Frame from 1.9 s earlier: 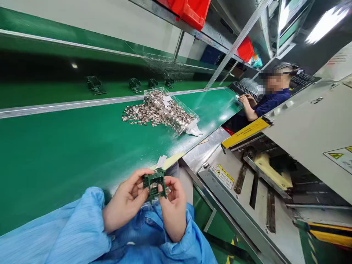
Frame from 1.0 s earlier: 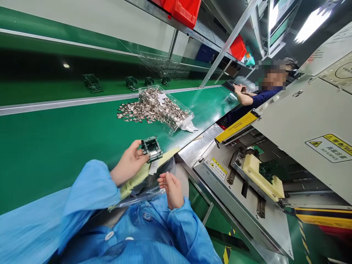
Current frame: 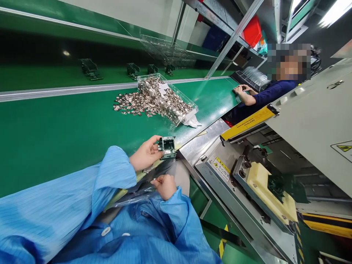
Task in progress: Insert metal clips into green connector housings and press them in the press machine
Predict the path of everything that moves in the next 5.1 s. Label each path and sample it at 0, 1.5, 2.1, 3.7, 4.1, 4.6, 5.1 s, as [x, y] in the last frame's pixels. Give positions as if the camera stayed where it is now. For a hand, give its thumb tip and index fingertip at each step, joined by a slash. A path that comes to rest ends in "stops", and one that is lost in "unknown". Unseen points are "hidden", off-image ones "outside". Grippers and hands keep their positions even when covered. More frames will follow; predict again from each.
green connector housing: [167, 147] [232, 213] [311, 206] hidden hidden hidden hidden
green connector housing: [277, 186] [277, 186] [287, 173] [54, 77] [57, 72] [72, 72] [72, 72]
green connector housing: hidden hidden hidden outside outside outside [39, 130]
left hand: [168, 157]/[165, 143] [212, 200]/[221, 179] [304, 197]/[304, 171] [55, 70]/[34, 58] [54, 67]/[28, 53] outside [41, 131]/[24, 119]
right hand: [149, 180]/[155, 186] [215, 221]/[231, 189] [319, 220]/[344, 216] unknown

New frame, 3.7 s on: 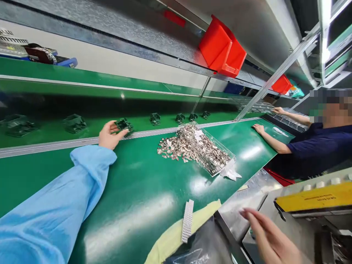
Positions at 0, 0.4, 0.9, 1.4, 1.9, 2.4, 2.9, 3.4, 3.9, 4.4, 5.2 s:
green connector housing: [124, 126] [123, 120] [135, 120] stops
green connector housing: [75, 124] [75, 124] [80, 119] [108, 170] [120, 184] [121, 177] [192, 230] [195, 243] [189, 240] [192, 260] [206, 208]
small metal clip: hidden hidden hidden hidden hidden [169, 158] [207, 253] [202, 258] hidden hidden hidden
left hand: [132, 127]/[121, 119] [127, 121]/[117, 113] [84, 117]/[76, 113] [110, 174]/[104, 162] [110, 203]/[127, 164] [122, 188]/[122, 168] [194, 251]/[192, 216] [196, 261]/[199, 232] [187, 249]/[189, 227] outside/[197, 248] [213, 223]/[206, 201]

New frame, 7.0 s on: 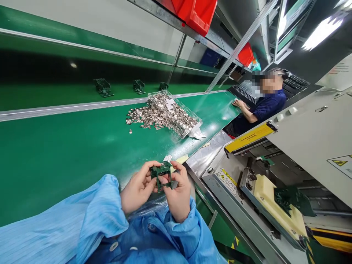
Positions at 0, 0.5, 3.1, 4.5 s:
green connector housing: [286, 198] [286, 198] [76, 89] [100, 88]
green connector housing: [162, 175] [166, 183] hidden hidden
green connector housing: hidden hidden outside [71, 155]
left hand: [158, 179]/[160, 167] [161, 183]/[163, 170] [89, 94]/[70, 81] [81, 168]/[60, 136]
right hand: [162, 177]/[162, 181] [169, 182]/[172, 183] [177, 147]/[176, 146] [155, 172]/[153, 171]

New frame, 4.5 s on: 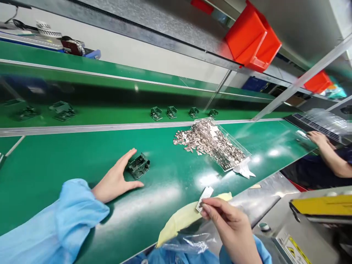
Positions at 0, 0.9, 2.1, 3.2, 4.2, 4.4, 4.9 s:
green connector housing: [139, 166] [211, 234] [202, 230] [195, 201] [219, 195] [219, 196] [219, 198]
small metal clip: [201, 205] [214, 240] hidden hidden hidden hidden hidden
left hand: [141, 178]/[135, 149] [207, 243]/[206, 213] [198, 234]/[201, 216] [198, 208]/[199, 193] [230, 209]/[222, 194] [232, 207]/[221, 193] [231, 212]/[222, 193]
right hand: [203, 208]/[200, 206] [214, 239]/[214, 242] [205, 235]/[206, 236] [221, 242]/[217, 239] [204, 217]/[197, 222] [205, 219]/[198, 223] [202, 223]/[194, 228]

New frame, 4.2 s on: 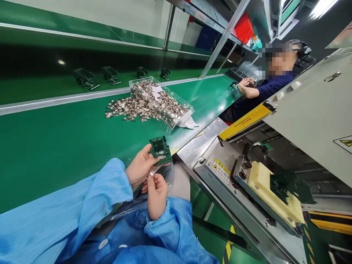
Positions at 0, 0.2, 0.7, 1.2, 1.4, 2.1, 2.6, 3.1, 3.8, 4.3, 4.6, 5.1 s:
green connector housing: [281, 186] [281, 186] [281, 186] [281, 186] [281, 186] [281, 186] [281, 186] [296, 186] [201, 179] [203, 173] [166, 136] [44, 78]
green connector housing: [161, 150] [161, 151] [163, 153] [161, 148] [155, 157] [158, 171] [233, 229] outside [290, 183] stops
left hand: [166, 158]/[162, 149] [166, 156]/[162, 148] [168, 160]/[164, 148] [166, 155]/[162, 143] [158, 162]/[155, 149] [155, 176]/[157, 161] [214, 220]/[223, 184] [311, 204]/[298, 166] [206, 189]/[210, 170] [207, 180]/[211, 166] [155, 146]/[164, 128] [49, 76]/[21, 65]
right hand: [149, 175]/[147, 181] [151, 176]/[147, 182] [151, 179]/[147, 187] [150, 180]/[153, 187] [166, 177]/[163, 177] [158, 170]/[163, 172] [236, 252]/[245, 207] outside outside/[316, 258] unknown

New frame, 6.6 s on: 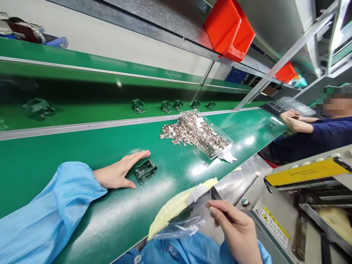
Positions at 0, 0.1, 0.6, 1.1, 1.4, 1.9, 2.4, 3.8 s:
green connector housing: [145, 172] [147, 175] [181, 197] [189, 205] [186, 206] [188, 217] [202, 181] [210, 187]
small metal clip: [208, 206] [201, 215] [195, 209] [192, 211] [187, 208] hidden hidden hidden
left hand: [138, 187]/[147, 154] [143, 186]/[154, 158] [188, 212]/[180, 186] [189, 213]/[190, 197] [187, 209]/[187, 195] [189, 224]/[190, 206] [204, 192]/[199, 178] [214, 197]/[210, 181]
right hand: [210, 208]/[208, 205] [207, 216]/[204, 213] [199, 210]/[197, 212] [193, 209]/[192, 213] [192, 208]/[196, 207] [194, 219]/[198, 224] [198, 204]/[191, 207] [194, 206]/[187, 219]

